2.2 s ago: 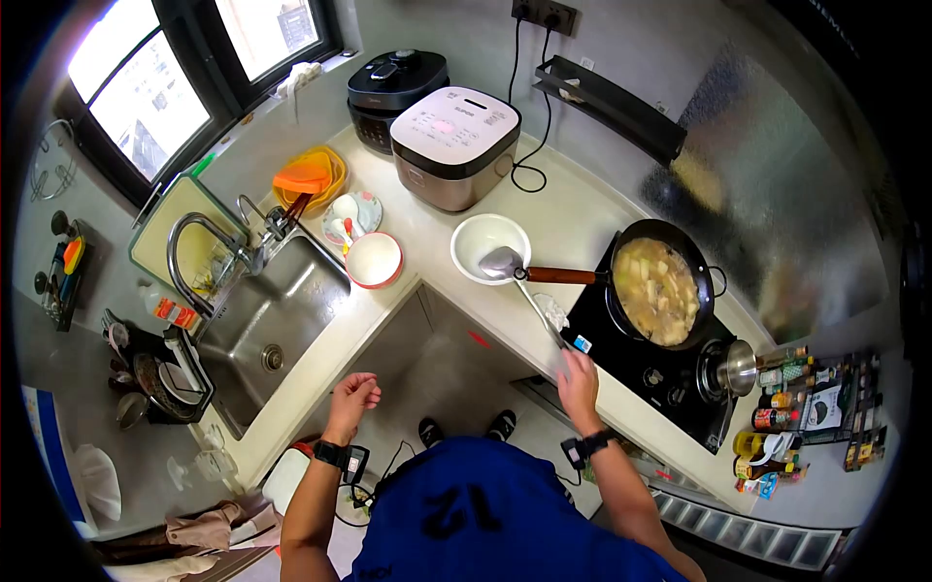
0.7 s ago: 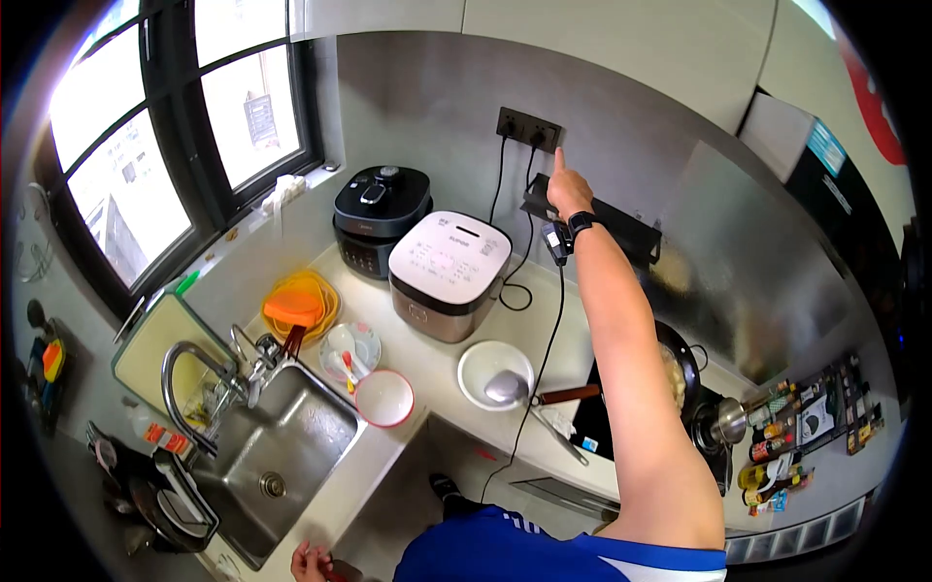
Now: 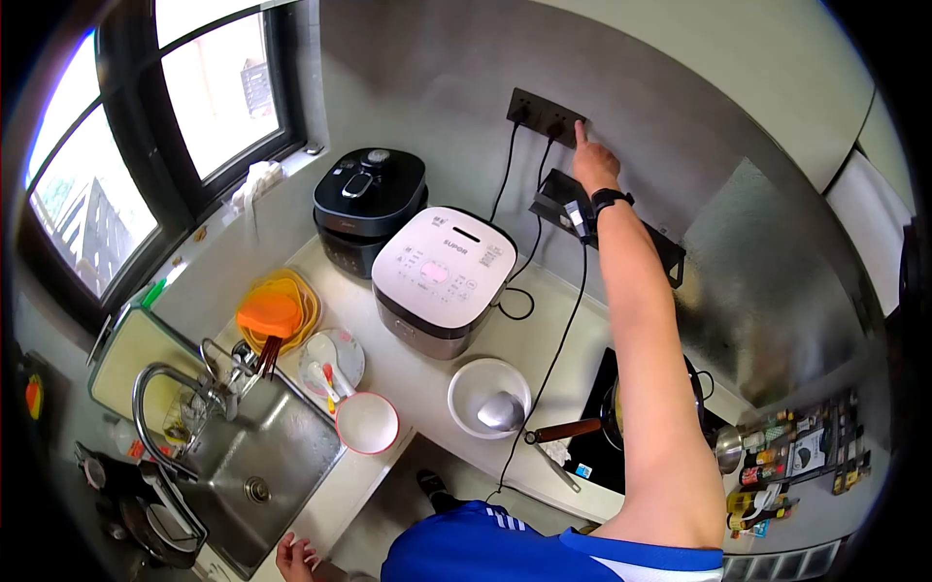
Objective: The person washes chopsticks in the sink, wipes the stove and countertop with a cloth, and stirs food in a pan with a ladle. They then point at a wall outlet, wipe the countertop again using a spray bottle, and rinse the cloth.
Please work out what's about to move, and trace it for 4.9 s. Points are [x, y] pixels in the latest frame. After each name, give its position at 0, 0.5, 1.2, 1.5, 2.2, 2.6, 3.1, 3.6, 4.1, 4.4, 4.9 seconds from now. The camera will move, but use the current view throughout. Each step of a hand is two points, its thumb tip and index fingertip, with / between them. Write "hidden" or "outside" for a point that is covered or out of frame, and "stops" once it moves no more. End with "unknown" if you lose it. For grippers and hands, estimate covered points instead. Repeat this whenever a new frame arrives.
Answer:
left hand: [297, 544]/[294, 535] [302, 555]/[297, 546] outside outside unknown
right hand: [586, 153]/[581, 123] [361, 355]/[336, 323] outside outside outside unknown

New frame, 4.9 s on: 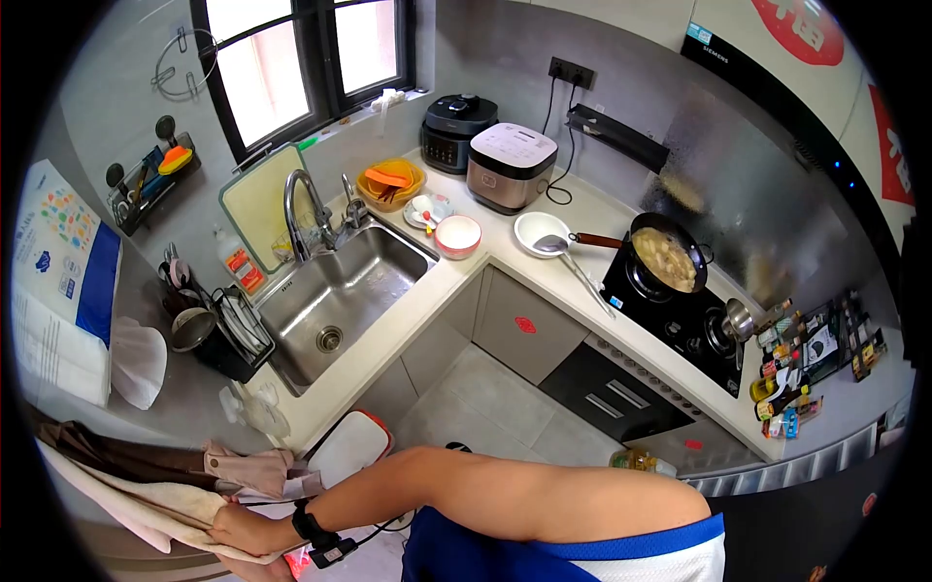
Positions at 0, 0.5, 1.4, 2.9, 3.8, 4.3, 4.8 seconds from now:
cream hand towel: [138, 503] [143, 504] [161, 502] stops
left hand: [234, 531]/[218, 522] [234, 523]/[223, 513] [329, 505]/[337, 502] [462, 286]/[464, 286] [496, 284]/[498, 283] [491, 279]/[492, 280] [512, 268]/[514, 267]
right hand: [207, 529]/[229, 538] [218, 553]/[214, 545] [516, 429]/[520, 435] [608, 399]/[603, 402] [633, 419]/[629, 422] [643, 410]/[637, 418] [641, 417]/[637, 420]

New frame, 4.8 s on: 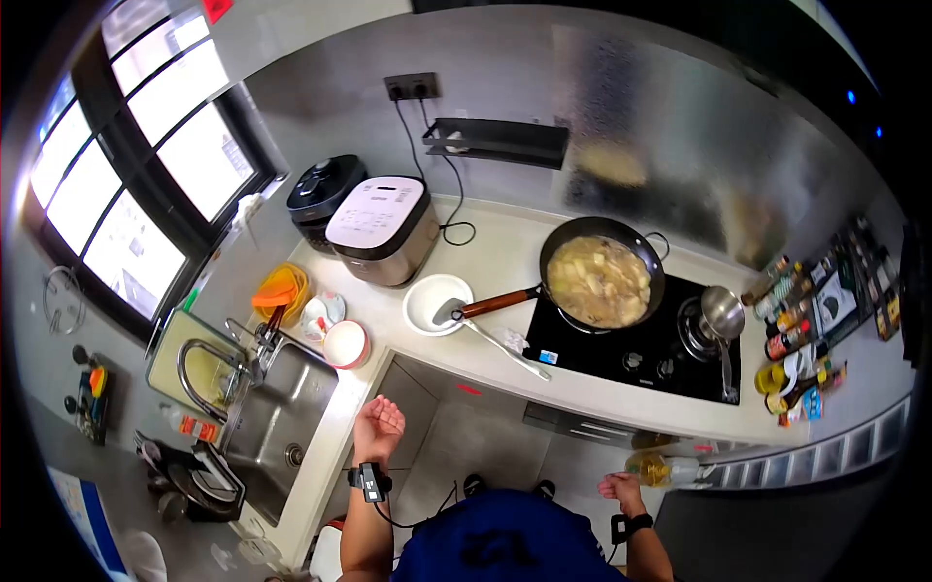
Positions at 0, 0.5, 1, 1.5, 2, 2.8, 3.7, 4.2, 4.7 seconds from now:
left hand: [377, 400]/[378, 399] [360, 418]/[362, 415] [357, 417]/[360, 413] [359, 413]/[362, 409] [351, 422]/[355, 416] [303, 407]/[308, 403] [290, 466]/[293, 464] [297, 532]/[304, 526] [285, 503]/[289, 496]
right hand: [609, 476]/[605, 479] [604, 464]/[601, 468] [599, 469]/[596, 473] [600, 481]/[598, 483] [593, 477]/[591, 482] [467, 425]/[469, 428] [486, 427]/[488, 430] [498, 412]/[499, 415] [513, 347]/[506, 336]

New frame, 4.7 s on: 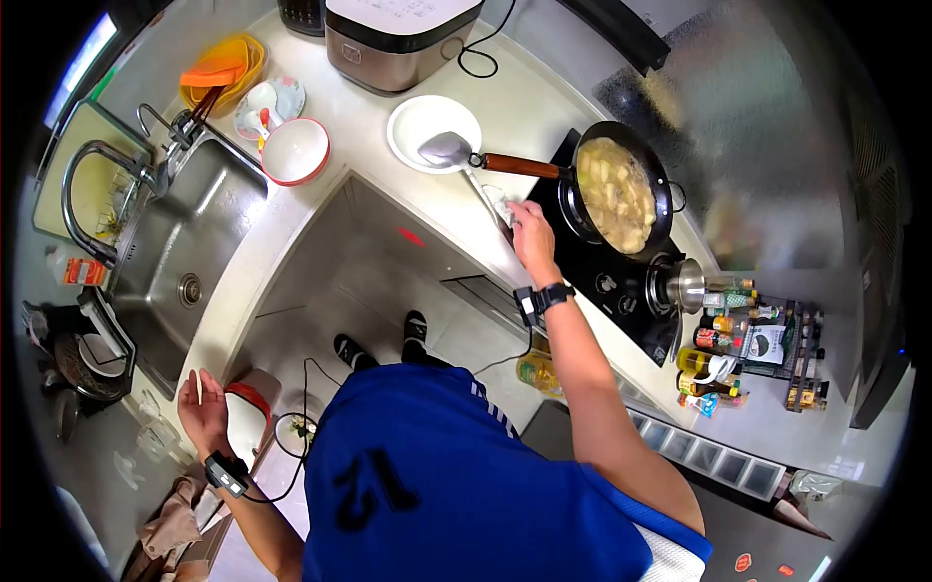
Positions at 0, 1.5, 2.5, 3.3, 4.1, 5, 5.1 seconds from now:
crumpled white wipe: [499, 204] [338, 187] [289, 227] [263, 273] [181, 445] [182, 396] [171, 385]
left hand: [187, 384]/[191, 371] [205, 463]/[203, 451] [190, 461]/[191, 451] [192, 468]/[194, 460] [227, 523]/[227, 514] [212, 514]/[213, 505] [214, 515]/[214, 507]
right hand: [515, 223]/[512, 208] [337, 190]/[333, 184] [280, 241]/[266, 232] [260, 287]/[241, 284] [187, 453]/[183, 450] [178, 397]/[175, 402] [171, 389]/[168, 390]

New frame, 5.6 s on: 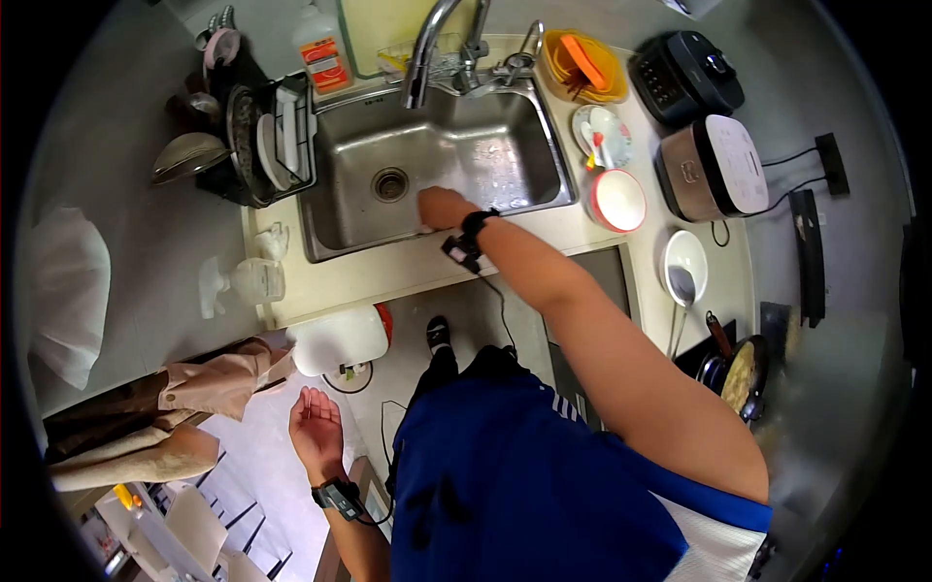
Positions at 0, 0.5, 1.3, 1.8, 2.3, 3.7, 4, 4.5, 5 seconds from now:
crumpled white wipe: [425, 226] hidden hidden [395, 212] [475, 213] [358, 248] [313, 239] [317, 287] [300, 232]
crumpled white wipe: [272, 240] [272, 240] [272, 240] [272, 240] [272, 240] [272, 240] [272, 240] [316, 296] [332, 282]
clear spray bottle: [248, 282] [248, 282] [248, 282] [248, 282] [248, 282] [248, 284] [260, 320] [310, 378] [320, 395]
left hand: [300, 399]/[304, 392] [312, 365]/[317, 356] [308, 360]/[314, 353] [303, 374]/[306, 366] [330, 339]/[335, 329] [253, 271]/[233, 284] [265, 303]/[251, 311] [315, 360]/[275, 352] [324, 373]/[304, 374]
right hand: [429, 218]/[432, 215] [528, 150]/[532, 155] [542, 187]/[542, 187] [412, 194]/[407, 203] [497, 200]/[476, 202] [363, 232]/[358, 236] [315, 235]/[298, 214] [322, 275]/[317, 276] [300, 226]/[294, 223]

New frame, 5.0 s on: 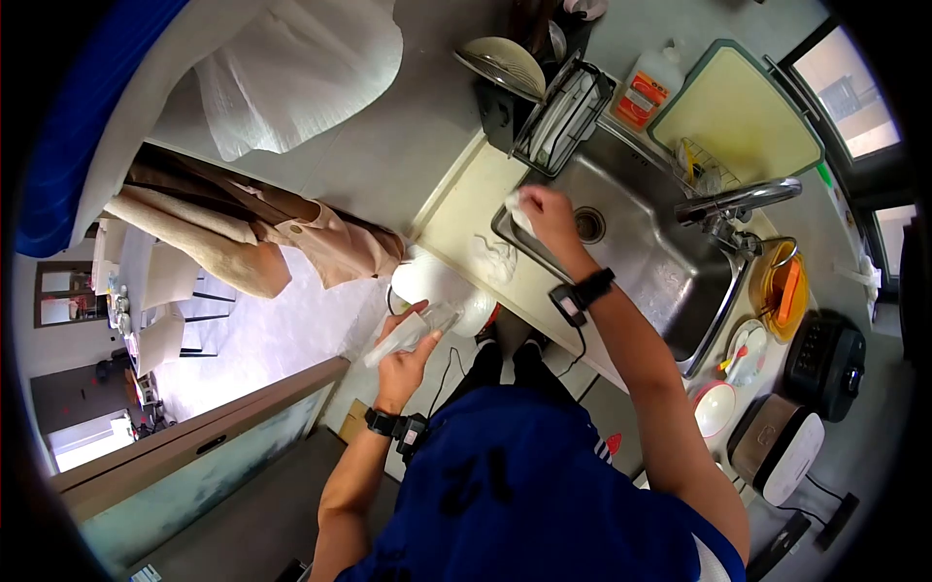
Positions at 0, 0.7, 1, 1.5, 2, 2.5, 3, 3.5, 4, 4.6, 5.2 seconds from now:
crumpled white wipe: [517, 208] [471, 182] [453, 173] [468, 192] [489, 191] [516, 196] [539, 225] [518, 194] [514, 233] [559, 271] [603, 310]
crumpled white wipe: [494, 259] [494, 259] [494, 259] [494, 259] [494, 259] [494, 259] [494, 259] [494, 261] [467, 270] [437, 264] [449, 231]
clear spray bottle: [408, 333] [375, 347] [371, 352] [376, 337] [392, 293] [448, 172] [458, 162] stops
left hand: [439, 334]/[423, 317] [392, 356]/[372, 340] [388, 359]/[369, 344] [395, 350]/[377, 328] [410, 302]/[396, 280] [469, 181]/[441, 188] [473, 167]/[451, 168] [484, 271]/[490, 241] [469, 277]/[469, 269] [446, 277]/[443, 268] [456, 258]/[458, 228]
right hand: [522, 204]/[518, 197] [444, 222]/[443, 223] [454, 176]/[451, 178] [471, 203]/[468, 203] [497, 202]/[496, 201] [523, 200]/[519, 198] [548, 231]/[544, 227] [522, 198]/[523, 199] [521, 231]/[519, 232] [508, 286]/[498, 281] [603, 317]/[601, 309]

